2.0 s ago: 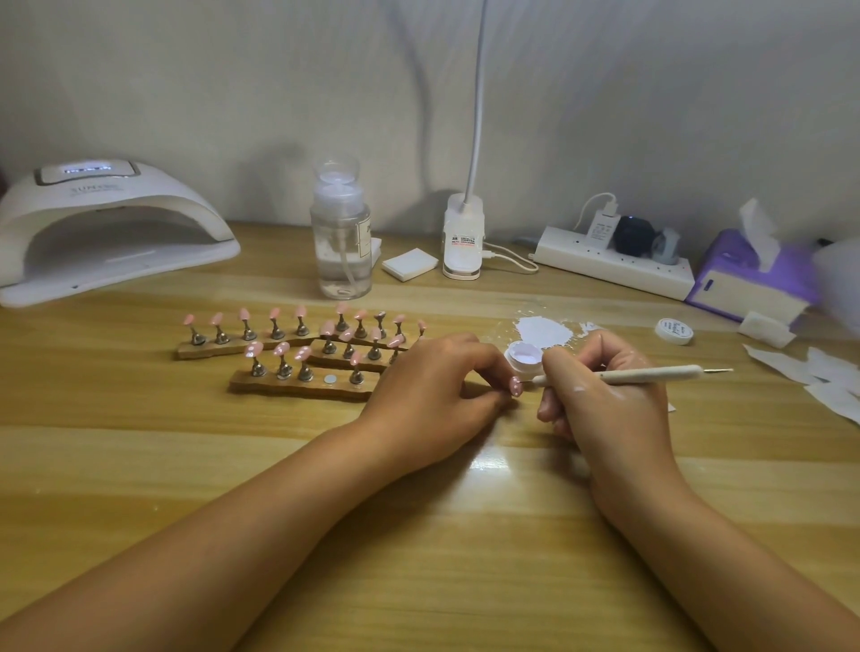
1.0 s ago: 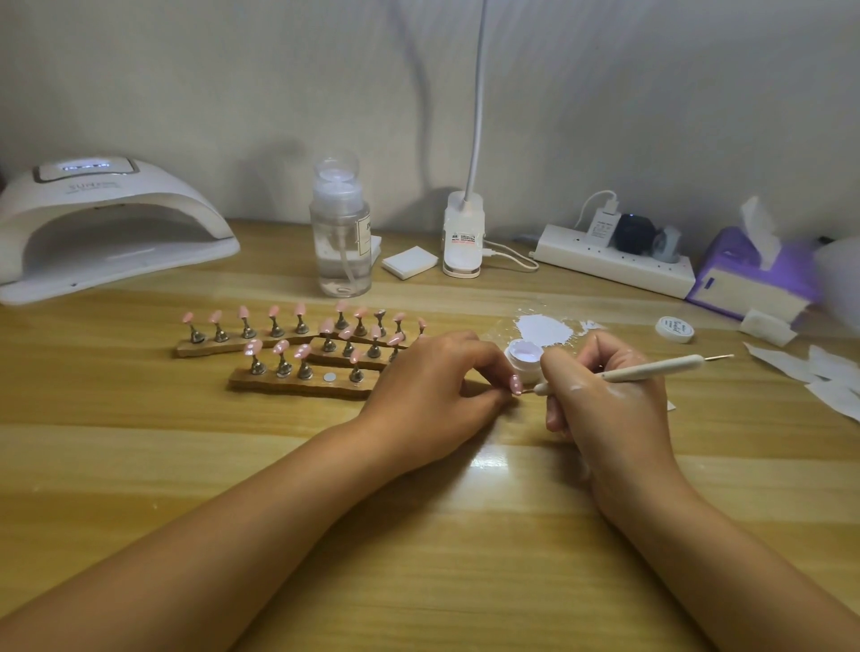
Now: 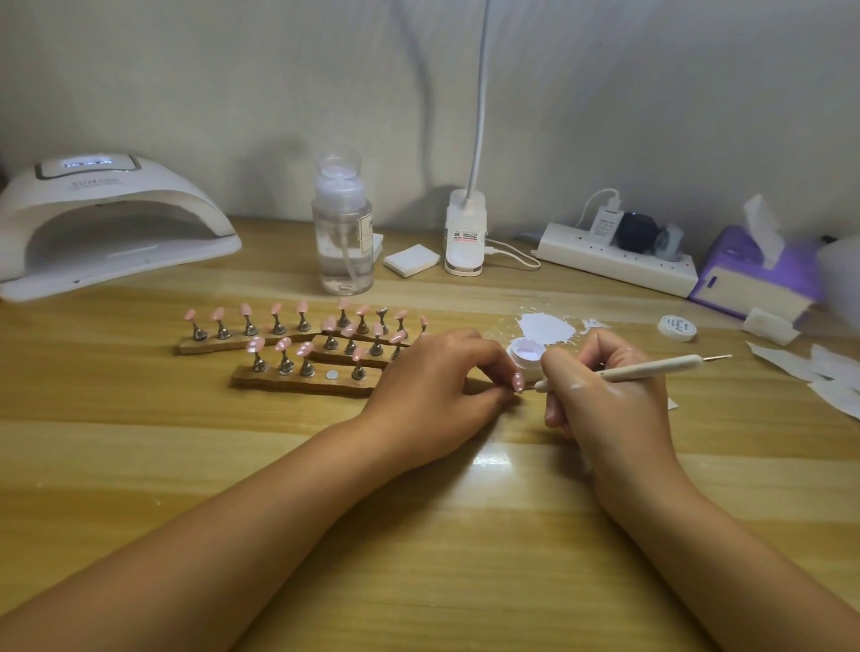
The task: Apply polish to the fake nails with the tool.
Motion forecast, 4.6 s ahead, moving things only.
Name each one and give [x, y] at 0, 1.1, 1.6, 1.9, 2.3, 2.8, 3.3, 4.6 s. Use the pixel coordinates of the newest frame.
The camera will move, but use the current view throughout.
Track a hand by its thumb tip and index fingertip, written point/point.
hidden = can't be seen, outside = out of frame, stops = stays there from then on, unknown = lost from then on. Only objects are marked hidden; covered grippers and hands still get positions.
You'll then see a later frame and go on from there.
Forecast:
white dotting tool: [626, 372] [683, 375] [665, 372] [663, 371] [659, 370] [658, 371] [658, 372] [639, 358]
pink fake nail on metal stand: [517, 383] [514, 361] [332, 318] [340, 339] [343, 355] [334, 359] hidden [333, 363]
pink fake nail on metal stand: [357, 366] [357, 366] [357, 366] [357, 366] [357, 366] [357, 366] [355, 363] [505, 406]
left hand: [513, 389]/[526, 385] [513, 375]/[521, 362] [339, 321]/[337, 317] [346, 348]/[351, 336] [351, 362]/[343, 350] [349, 363]/[341, 349] [374, 369]/[360, 338] [503, 413]/[519, 408]
right hand: [545, 359]/[568, 390] [607, 330]/[623, 353] [591, 332]/[605, 356] [588, 330]/[600, 355] [584, 329]/[602, 358] [581, 333]/[594, 357] [581, 334]/[594, 360] [581, 316]/[584, 329]

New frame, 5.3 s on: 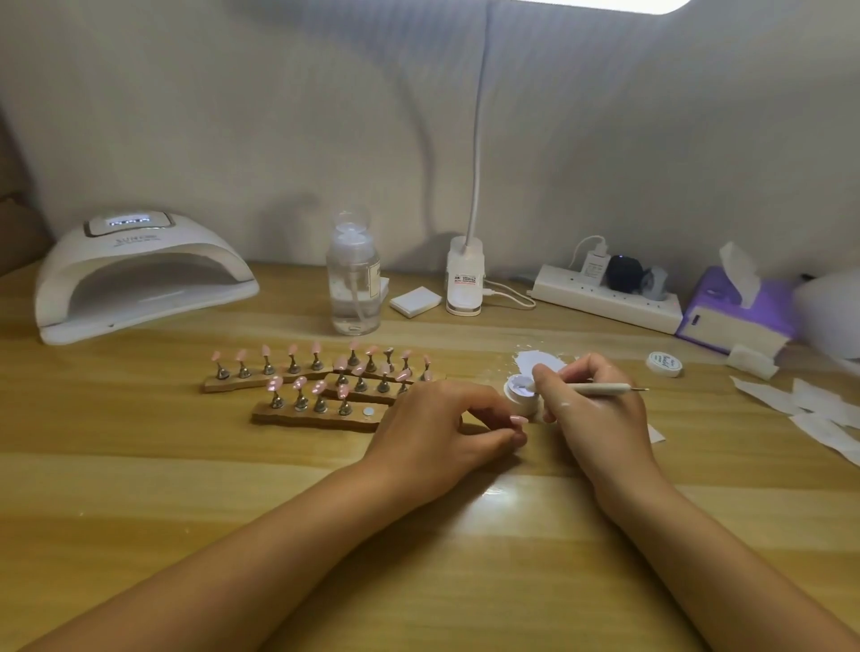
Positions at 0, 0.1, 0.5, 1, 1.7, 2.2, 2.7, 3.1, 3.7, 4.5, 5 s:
white dotting tool: [589, 387] [588, 388] [590, 390] [613, 410] [606, 412] [605, 412] [605, 412] [610, 413] [604, 388] [582, 379] [611, 419]
left hand: [526, 437]/[529, 427] [524, 433]/[528, 424] [520, 434]/[525, 425] [511, 437]/[513, 431] [507, 437]/[512, 432] [508, 437]/[512, 434] [507, 435]/[511, 434] stops
right hand: [536, 366]/[553, 389] [537, 366]/[554, 390] [544, 359]/[558, 385] [532, 386]/[559, 404] [530, 396]/[546, 424] [530, 396]/[548, 422] [531, 395]/[548, 424] [539, 399]/[563, 428] [555, 351]/[550, 385] [536, 356]/[531, 385] [537, 399]/[563, 424]

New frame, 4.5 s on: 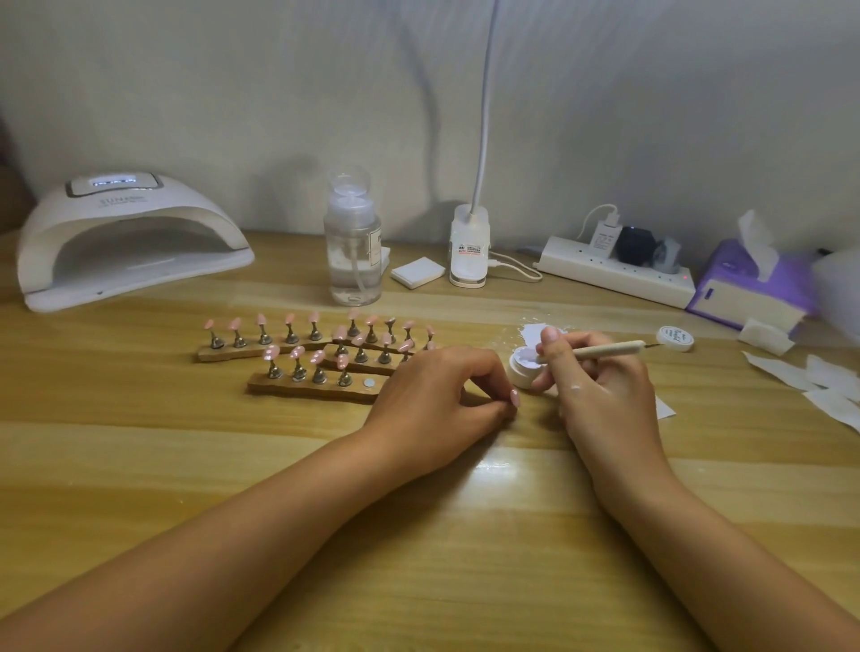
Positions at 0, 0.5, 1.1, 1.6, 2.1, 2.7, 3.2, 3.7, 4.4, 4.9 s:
white dotting tool: [594, 351] [625, 391] [615, 392] stops
right hand: [545, 326]/[540, 356] [547, 371]/[574, 396] [539, 378]/[557, 398] [539, 378]/[559, 400] [538, 378]/[558, 400] [541, 370]/[560, 399] [545, 369]/[561, 399] [541, 379]/[560, 403] stops

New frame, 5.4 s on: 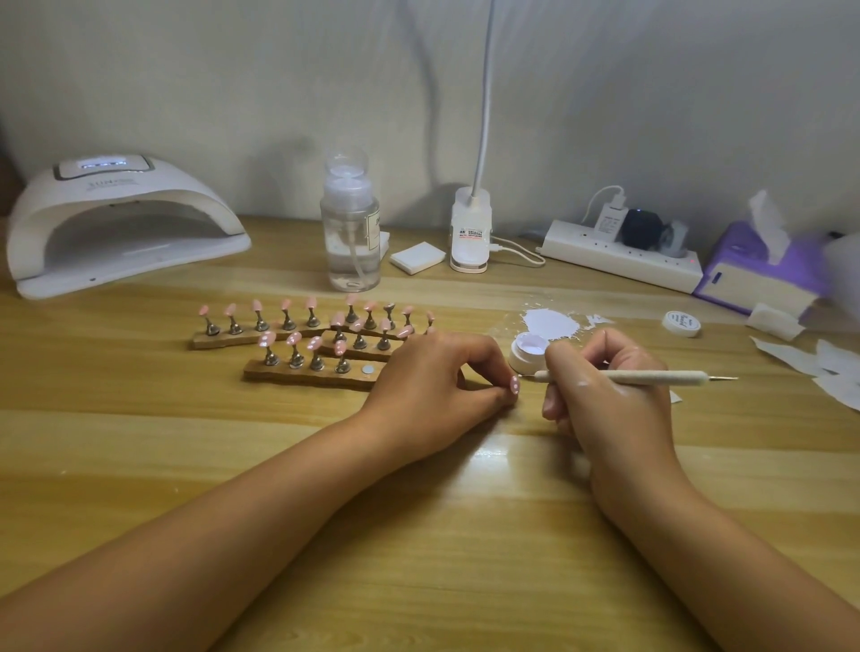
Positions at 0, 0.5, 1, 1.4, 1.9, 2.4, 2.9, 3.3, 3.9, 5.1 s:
white dotting tool: [626, 376] [625, 375] [622, 376] [622, 377] [630, 375] [623, 375] [622, 376] [626, 376] [668, 380] [650, 376]
pink fake nail on metal stand: [515, 384] [514, 385] [514, 385] [514, 384] [514, 384] [516, 386] [516, 387] [515, 386] [516, 376] [378, 352]
left hand: [514, 395]/[518, 393] [514, 394]/[517, 392] [514, 394]/[517, 391] [514, 393]/[517, 392] [515, 395]/[517, 392] [516, 394]/[517, 393] [513, 395]/[516, 394] [513, 394]/[515, 395] [518, 388]/[526, 380] [403, 364]/[387, 347]
right hand: [547, 357]/[559, 382] [547, 361]/[571, 389] [544, 366]/[566, 391] [543, 365]/[567, 391] [549, 360]/[565, 387] [544, 356]/[564, 383] [543, 356]/[563, 383] [548, 354]/[573, 382] [601, 309]/[602, 337] [580, 316]/[586, 359]

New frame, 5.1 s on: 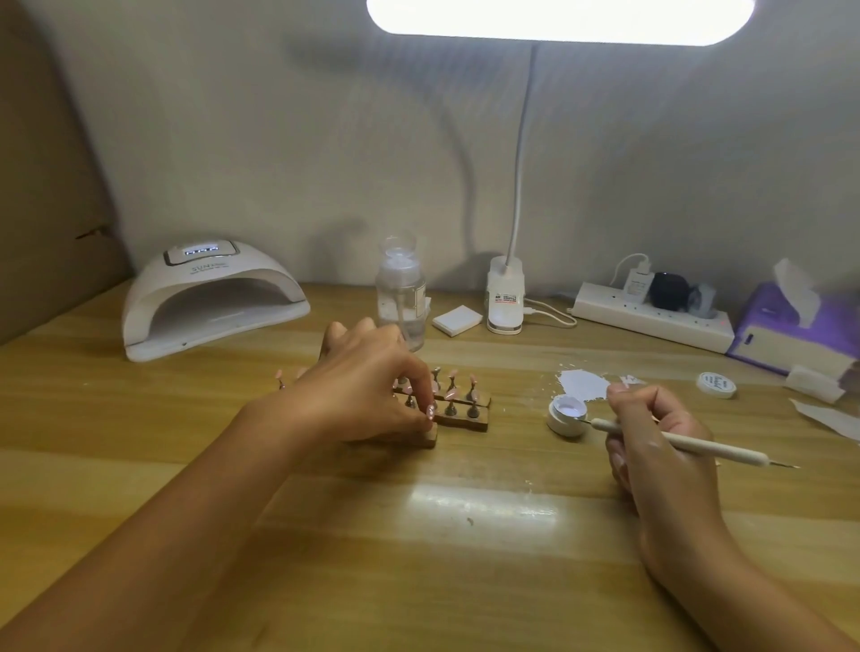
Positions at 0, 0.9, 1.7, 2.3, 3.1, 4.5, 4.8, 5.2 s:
white dotting tool: [683, 442] [585, 493] [486, 473] [746, 461] [789, 427] [702, 381] [656, 408] [616, 390]
pink fake nail on metal stand: [396, 418] [396, 418] [425, 437] [555, 470] [597, 476] [628, 477] stops
pink fake nail on metal stand: [430, 415] [420, 421] [453, 437] [588, 474] [631, 482] [657, 479] stops
wooden holder with five fake nails: [384, 437] [384, 437] [406, 449] [529, 480] [568, 484] [599, 495] stops
small white jar lid with label: [716, 384] [716, 384] [716, 384] [716, 384] [716, 384] [650, 384] [611, 414] [572, 399]
left hand: [452, 426]/[436, 410] [397, 406]/[387, 363] [347, 456]/[357, 419] [475, 479]/[477, 443] [519, 479]/[509, 439] [545, 422]/[557, 401] [530, 416]/[555, 404] [528, 412]/[556, 404]
right hand: [612, 383]/[620, 425] [514, 419]/[501, 432] [442, 452]/[470, 424] [691, 453]/[723, 422] [743, 416]/[776, 398] [638, 394]/[670, 365] [600, 429]/[623, 389] [575, 413]/[586, 374]

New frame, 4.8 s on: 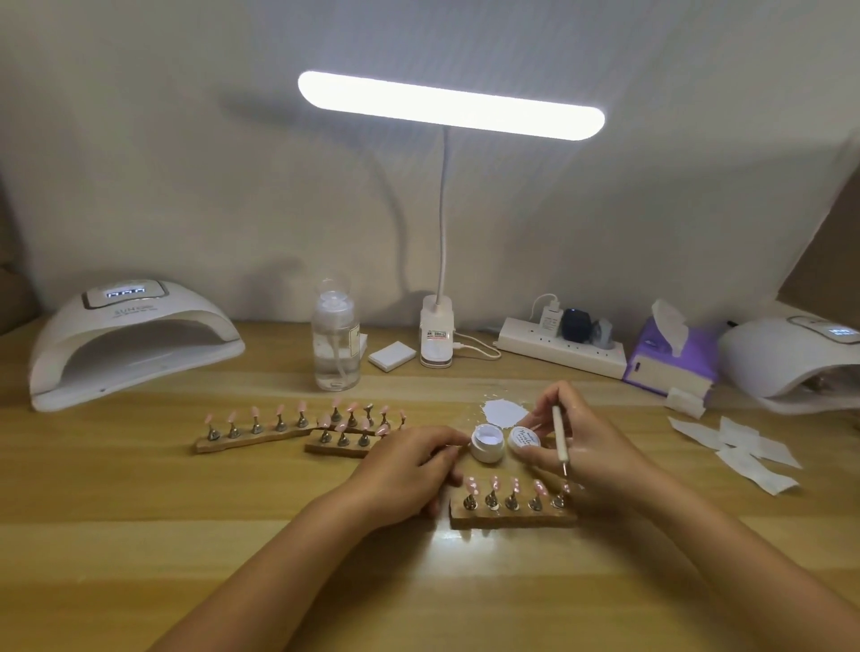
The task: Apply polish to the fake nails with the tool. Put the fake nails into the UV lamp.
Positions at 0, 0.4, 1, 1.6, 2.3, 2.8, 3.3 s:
white dotting tool: [559, 433] [525, 419] [521, 428] [546, 457] stops
pink fake nail on metal stand: [537, 496] [537, 496] [537, 496] [537, 496] [647, 507] hidden hidden
pink fake nail on metal stand: [560, 496] [560, 496] [560, 496] [560, 493] [678, 522] hidden hidden
wooden holder with five fake nails: [513, 515] [513, 515] [513, 515] [515, 517] [616, 514] outside [853, 411]
small white jar lid with label: [524, 440] [489, 429] stops
left hand: [454, 446]/[477, 433] [453, 442]/[477, 433] [442, 448]/[470, 437] [461, 525]/[468, 495] [537, 506]/[548, 473] [774, 515]/[768, 519] [772, 492]/[760, 501]
right hand: [514, 454]/[533, 417] [492, 441]/[500, 405] [496, 450]/[498, 420] [569, 437]/[513, 414] [689, 563]/[682, 542] outside/[846, 461] [825, 404]/[820, 434]

